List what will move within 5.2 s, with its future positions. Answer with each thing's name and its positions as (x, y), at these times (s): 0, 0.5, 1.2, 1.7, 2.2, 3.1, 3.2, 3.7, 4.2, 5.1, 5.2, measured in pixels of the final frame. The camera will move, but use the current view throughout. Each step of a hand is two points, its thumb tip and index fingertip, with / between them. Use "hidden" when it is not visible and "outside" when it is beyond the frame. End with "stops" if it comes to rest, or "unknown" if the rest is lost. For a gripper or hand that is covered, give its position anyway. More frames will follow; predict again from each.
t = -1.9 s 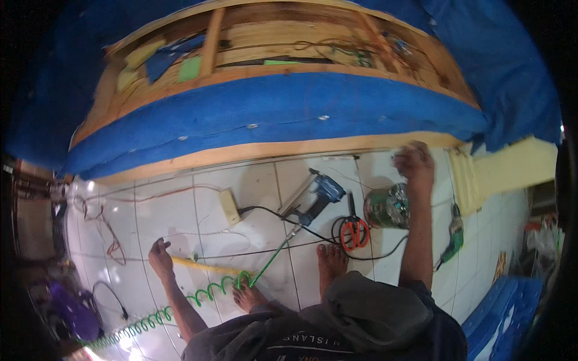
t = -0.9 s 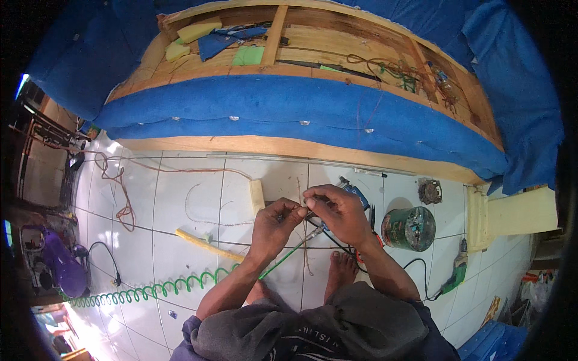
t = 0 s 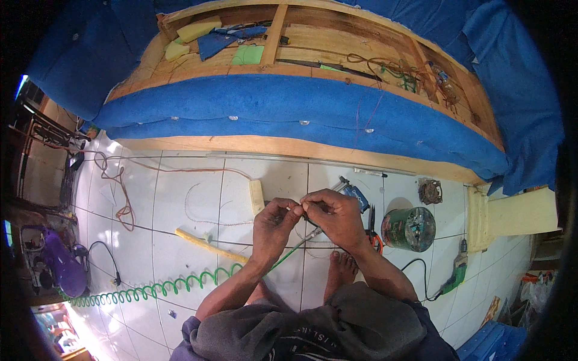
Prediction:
thin brown string: (302, 213) (301, 212) (301, 212) (290, 213) (288, 212) (287, 216) (290, 216) (300, 214) (297, 216) (295, 221) (295, 222)
handful of crystal buttons: hidden hidden (226, 218) (251, 230) (274, 235) (268, 241) (267, 242) (266, 230) (270, 238) (271, 245) (271, 246)
left hand: (301, 208)/(300, 208) (184, 206)/(189, 208) (226, 199)/(233, 183) (251, 201)/(260, 185) (273, 202)/(273, 183) (282, 211)/(288, 217) (275, 209)/(283, 213) (268, 207)/(275, 198) (271, 208)/(277, 206) (276, 214)/(280, 214) (276, 214)/(280, 214)
right hand: (308, 207)/(306, 202) (447, 179)/(444, 176) (309, 211)/(308, 206) (297, 217)/(297, 210) (294, 212)/(291, 214) (290, 222)/(291, 215) (294, 219)/(295, 214) (306, 218)/(306, 216) (299, 220)/(304, 218) (298, 228)/(300, 225) (297, 229)/(300, 225)

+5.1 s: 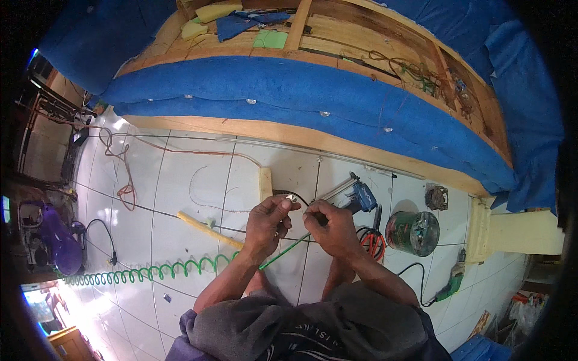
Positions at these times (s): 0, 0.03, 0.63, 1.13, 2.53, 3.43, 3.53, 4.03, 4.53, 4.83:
thin brown string: (305, 210) (305, 210) (305, 208) (307, 206) hidden (300, 219) (307, 215) (322, 216) (314, 202) (297, 205)
single crystal button: (292, 199) (291, 199) (302, 210) (301, 208) (319, 153) (271, 218) (268, 216) (273, 206) (278, 195) (292, 206)
left hand: (286, 201)/(290, 201) (286, 201)/(289, 201) (299, 210)/(298, 209) (295, 212)/(293, 209) (269, 218)/(269, 218) (288, 218)/(285, 218) (287, 218)/(284, 218) (288, 213)/(288, 208) (275, 197)/(280, 200) (289, 204)/(291, 207)
right hand: (307, 218)/(310, 215) (307, 218)/(309, 215) (305, 210)/(304, 203) (312, 207)/(309, 206) (316, 168)/(318, 164) (311, 226)/(306, 218) (316, 223)/(312, 214) (329, 220)/(328, 214) (338, 202)/(339, 186) (299, 210)/(300, 202)

